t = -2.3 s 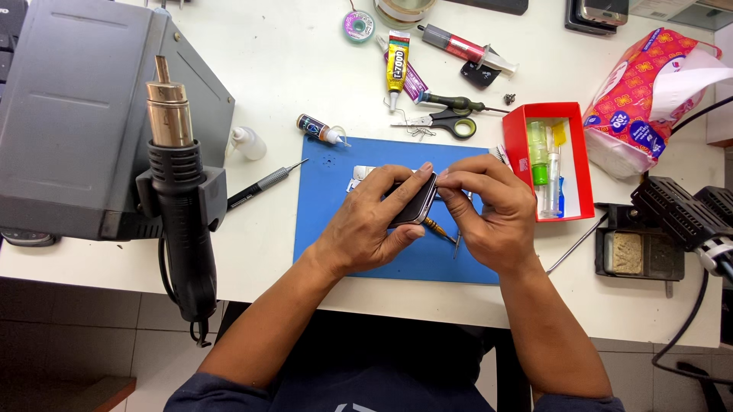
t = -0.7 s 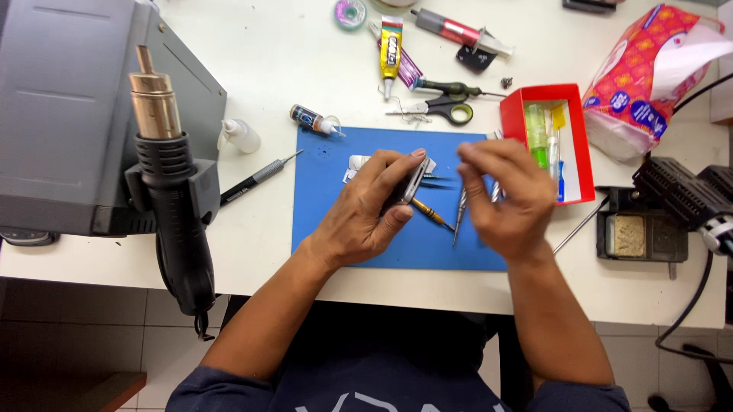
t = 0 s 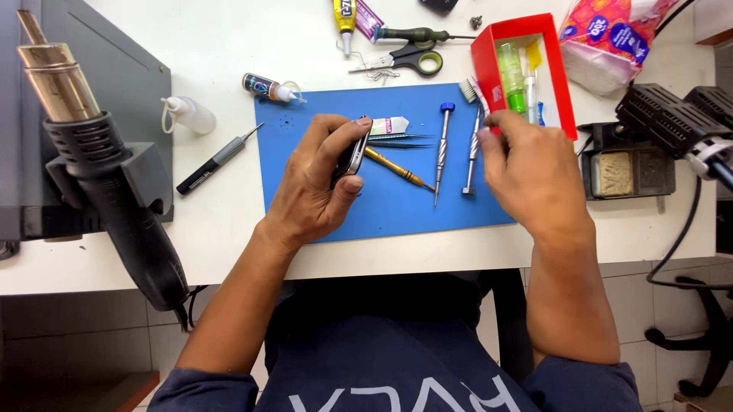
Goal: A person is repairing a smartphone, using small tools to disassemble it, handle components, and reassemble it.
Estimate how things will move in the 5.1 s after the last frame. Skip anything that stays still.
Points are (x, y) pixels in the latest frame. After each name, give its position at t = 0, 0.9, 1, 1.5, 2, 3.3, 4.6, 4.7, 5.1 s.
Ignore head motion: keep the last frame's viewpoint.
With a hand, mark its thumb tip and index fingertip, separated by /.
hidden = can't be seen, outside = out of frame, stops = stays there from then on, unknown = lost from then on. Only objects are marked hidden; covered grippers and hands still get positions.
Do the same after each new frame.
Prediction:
black smartphone: (350, 156) (461, 165) (456, 164) (423, 150) (366, 140) (365, 145) (366, 150) stops
silver precision screwdriver with silver cap: (473, 149) (488, 142) (488, 146) (541, 154) (471, 75) (485, 62) (489, 73) (488, 73) (482, 72)
left hand: (357, 180)/(371, 118) (471, 185)/(490, 133) (465, 183)/(483, 130) (429, 174)/(445, 118) (367, 168)/(382, 105) (359, 169)/(380, 115) stops
right hand: (490, 131)/(487, 127) (474, 177)/(463, 186) (479, 178)/(460, 177) (515, 148)/(507, 136) (477, 57)/outside (494, 46)/outside (502, 61)/(561, 1) (501, 62)/outside (498, 57)/outside

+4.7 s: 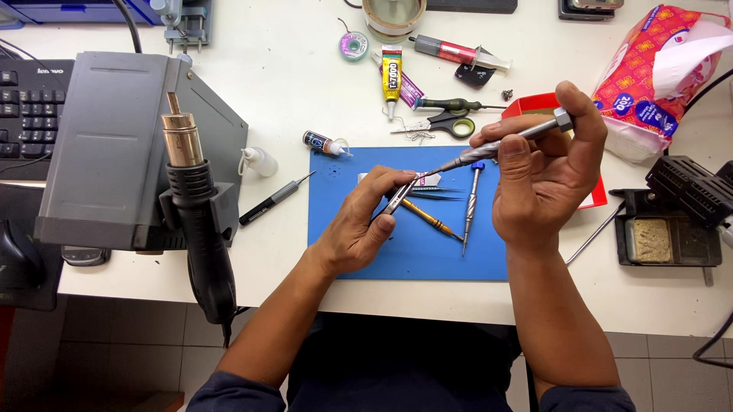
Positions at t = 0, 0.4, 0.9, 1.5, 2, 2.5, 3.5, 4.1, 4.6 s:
silver precision screwdriver with silver cap: (497, 147) (493, 145) (491, 149) (492, 148) (493, 146) (493, 147) (485, 150) (487, 160) (490, 159)
left hand: (389, 217)/(412, 174) (386, 217)/(410, 176) (386, 218)/(411, 175) (386, 215)/(411, 174) (382, 210)/(409, 175) (384, 212)/(411, 176) (398, 218)/(410, 165) (404, 224)/(407, 165) (397, 222)/(403, 162)
right hand: (513, 136)/(561, 90) (511, 132)/(557, 87) (501, 141)/(550, 97) (504, 139)/(552, 101) (507, 134)/(557, 94) (506, 136)/(555, 93) (485, 149)/(527, 107) (485, 167)/(524, 131) (493, 158)/(538, 125)

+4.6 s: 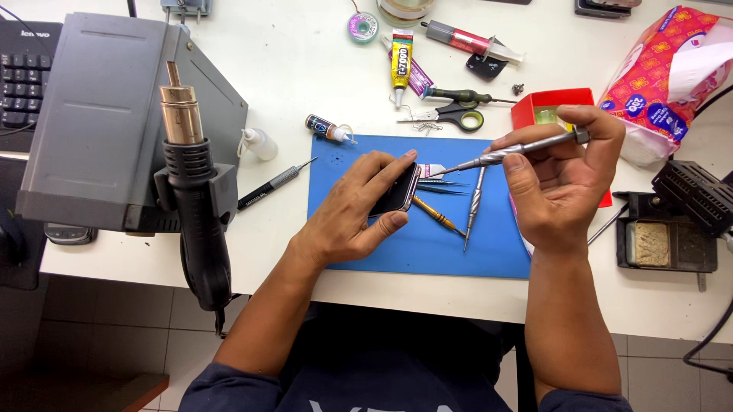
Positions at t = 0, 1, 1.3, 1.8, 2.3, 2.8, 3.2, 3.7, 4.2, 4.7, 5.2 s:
silver precision screwdriver with silver cap: (506, 154) (505, 153) (505, 153) (505, 155) (506, 156) (503, 156) (497, 167) (506, 163) (499, 164) stops
left hand: (404, 214)/(413, 153) (403, 216)/(423, 167) (402, 215)/(423, 167) (403, 215)/(422, 168) (404, 216)/(423, 168) (408, 218)/(411, 151) (413, 221)/(411, 162) (407, 218)/(419, 171) (394, 214)/(417, 176) stops
right hand: (508, 153)/(560, 121) (502, 154)/(555, 119) (501, 155)/(552, 121) (503, 156)/(554, 122) (500, 157)/(556, 122) (495, 161)/(546, 121) (493, 164)/(530, 152) (519, 150)/(554, 147) (508, 151)/(544, 147) (500, 153)/(538, 148) (501, 151)/(538, 145)

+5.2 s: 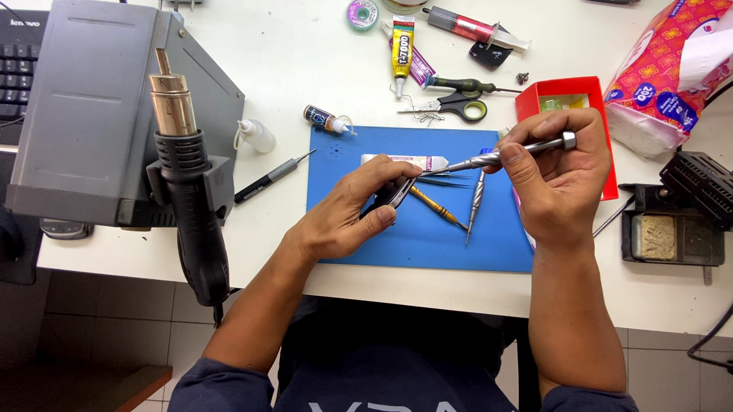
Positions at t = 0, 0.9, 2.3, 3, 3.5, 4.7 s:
silver precision screwdriver with silver cap: (499, 157) (500, 160) (499, 169) (494, 171) (489, 169) (487, 172)
left hand: (394, 209)/(419, 172) (392, 211)/(419, 179) (403, 222)/(421, 183) (404, 224)/(412, 164) (407, 228)/(407, 173) (411, 230)/(405, 170)
right hand: (506, 143)/(544, 137) (508, 152)/(547, 140) (490, 163)/(523, 144) (486, 168)/(510, 139) (486, 169)/(504, 141) (495, 163)/(508, 138)

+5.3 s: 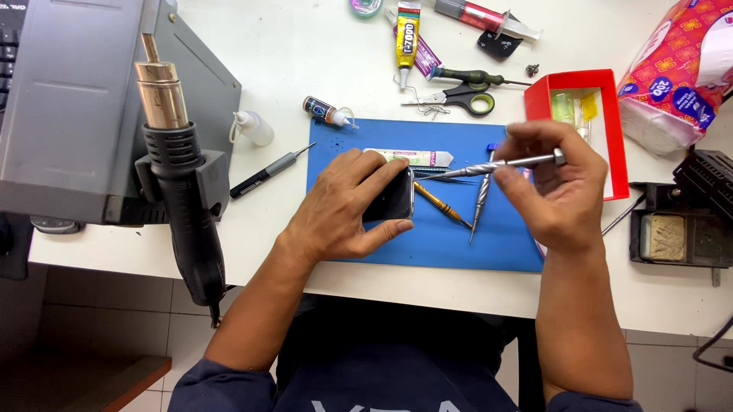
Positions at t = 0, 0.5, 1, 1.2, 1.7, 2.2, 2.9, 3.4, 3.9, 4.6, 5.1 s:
black smartphone: (391, 196) (386, 195) (389, 197) (388, 195) (389, 197) (388, 199) (393, 200) (372, 179) (373, 179) (378, 182) (377, 184)
silver precision screwdriver with silver cap: (490, 167) (487, 167) (488, 168) (487, 166) (488, 167) (486, 166) (495, 168) (448, 194) (459, 188) (468, 166) (465, 166)
left hand: (411, 224)/(405, 164) (407, 223)/(403, 160) (410, 226)/(404, 165) (410, 220)/(406, 163) (412, 223)/(408, 165) (412, 225)/(409, 164) (416, 226)/(415, 166) (397, 203)/(383, 140) (396, 203)/(383, 139) (403, 211)/(391, 139) (403, 211)/(391, 140)
right hand: (497, 168)/(513, 129) (489, 161)/(513, 128) (492, 170)/(516, 125) (482, 176)/(513, 119) (483, 176)/(515, 119) (484, 169)/(511, 119) (489, 163)/(521, 136) (435, 201)/(450, 176) (448, 189)/(467, 162) (481, 145)/(485, 142) (477, 147)/(482, 143)

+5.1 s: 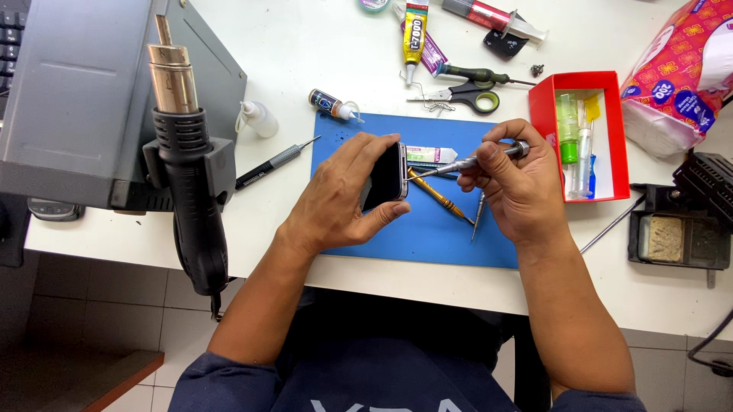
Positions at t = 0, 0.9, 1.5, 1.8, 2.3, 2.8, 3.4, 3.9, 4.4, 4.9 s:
silver precision screwdriver with silver cap: (471, 162) (470, 162) (471, 162) (471, 162) (473, 162) (480, 163) (485, 166) stops
right hand: (484, 143)/(489, 140) (484, 144)/(488, 139) (482, 146)/(489, 138) (484, 145)/(490, 138) (484, 143)/(491, 137) (487, 147)/(503, 138) (477, 156)/(509, 151) (483, 156)/(507, 153) (477, 169)/(509, 141) (477, 177)/(511, 152)

